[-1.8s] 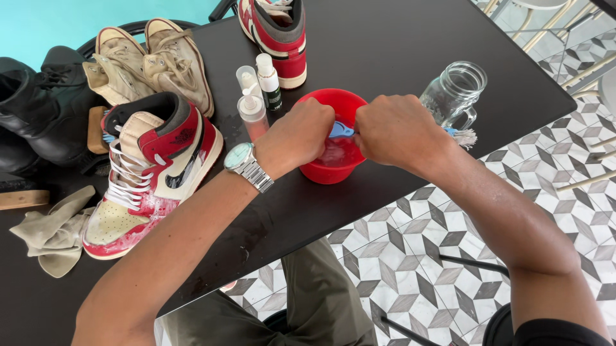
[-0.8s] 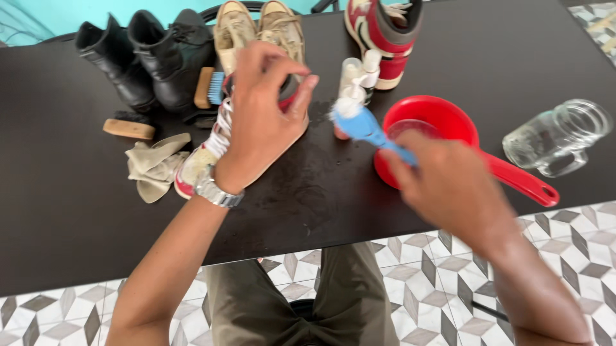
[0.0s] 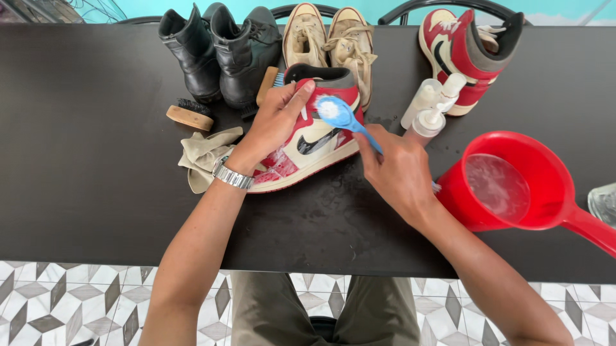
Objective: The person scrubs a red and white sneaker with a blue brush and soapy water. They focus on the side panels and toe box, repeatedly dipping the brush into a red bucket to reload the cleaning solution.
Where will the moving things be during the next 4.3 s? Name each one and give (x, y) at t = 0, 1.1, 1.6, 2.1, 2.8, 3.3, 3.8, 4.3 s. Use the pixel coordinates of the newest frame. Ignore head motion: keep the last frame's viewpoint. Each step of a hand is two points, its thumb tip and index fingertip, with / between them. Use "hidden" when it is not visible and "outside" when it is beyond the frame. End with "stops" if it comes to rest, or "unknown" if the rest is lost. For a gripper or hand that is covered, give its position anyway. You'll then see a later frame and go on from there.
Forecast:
blue long-handled scrub brush: (357, 127) (357, 154) (353, 156) (356, 159) (365, 152) (365, 148) (369, 141) (366, 135)
left hand: (307, 84)/(302, 113) (312, 71)/(294, 99) (313, 93)/(294, 104) (308, 95)/(296, 101) (305, 94)/(295, 103) (305, 94)/(297, 102) (305, 94)/(293, 103) (306, 96)/(306, 99)
right hand: (357, 144)/(358, 142) (361, 165)/(364, 165) (360, 166)/(364, 169) (363, 168)/(363, 167) (369, 161)/(371, 160) (363, 165)/(366, 164) (366, 159)/(368, 161) (366, 155)/(367, 155)

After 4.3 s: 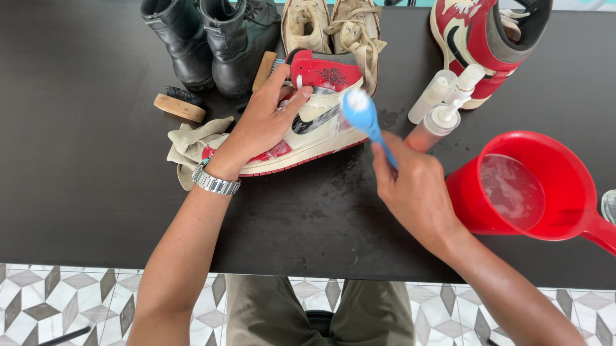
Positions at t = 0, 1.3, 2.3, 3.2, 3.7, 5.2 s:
blue long-handled scrub brush: (373, 133) (373, 150) (374, 152) (373, 130) (373, 128) (365, 133)
left hand: (309, 88)/(308, 91) (307, 86)/(308, 87) (306, 88)/(305, 87) (307, 89)/(306, 78) stops
right hand: (372, 154)/(373, 154) (381, 163)/(381, 143) (380, 170)/(382, 150) (381, 142)/(381, 128) (381, 142)/(381, 126) (367, 153)/(365, 134)

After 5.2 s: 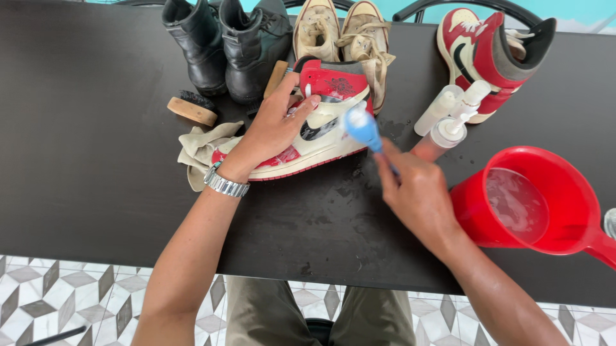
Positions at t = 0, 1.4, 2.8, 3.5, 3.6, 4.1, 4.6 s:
blue long-handled scrub brush: (373, 142) (371, 146) (369, 151) (390, 142) (369, 152) (383, 146) (386, 139)
right hand: (375, 162)/(374, 143) (374, 164)/(371, 146) (374, 164)/(371, 147) (393, 157)/(393, 144) (380, 164)/(376, 151) (389, 156)/(388, 145) (385, 160)/(380, 148)

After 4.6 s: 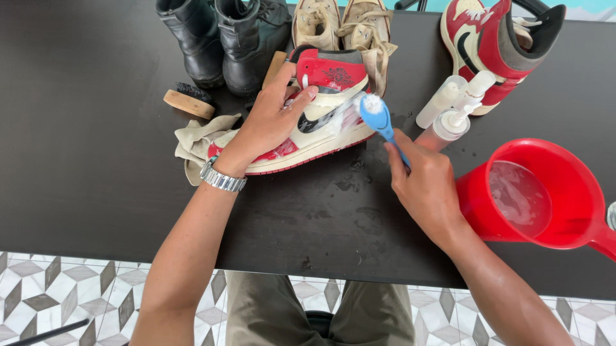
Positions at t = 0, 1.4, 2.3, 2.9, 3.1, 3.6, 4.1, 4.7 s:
blue long-handled scrub brush: (387, 133) (387, 131) (386, 134) (371, 145) (383, 130) (374, 106) (377, 108) (367, 132)
right hand: (386, 154)/(380, 141) (387, 150)/(385, 127) (390, 148)/(395, 154) (378, 154)/(379, 152) (388, 143)/(391, 147) (375, 119)/(387, 121) (381, 121)/(385, 134) (370, 140)/(375, 147)

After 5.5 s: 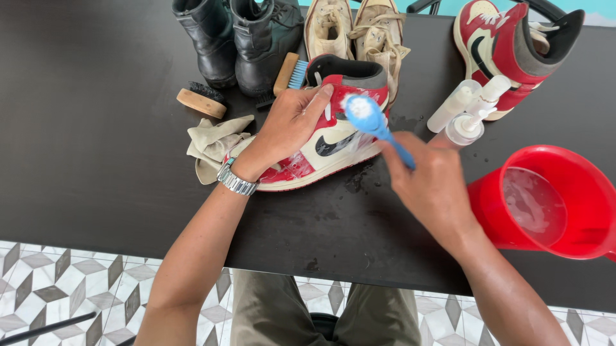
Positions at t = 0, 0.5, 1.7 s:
blue long-handled scrub brush: (383, 134) (379, 139) (373, 151)
left hand: (322, 88)/(326, 120) (330, 97)/(315, 132) (322, 93)/(308, 130)
right hand: (388, 142)/(387, 153) (380, 148)/(378, 144) (378, 163)/(378, 157)

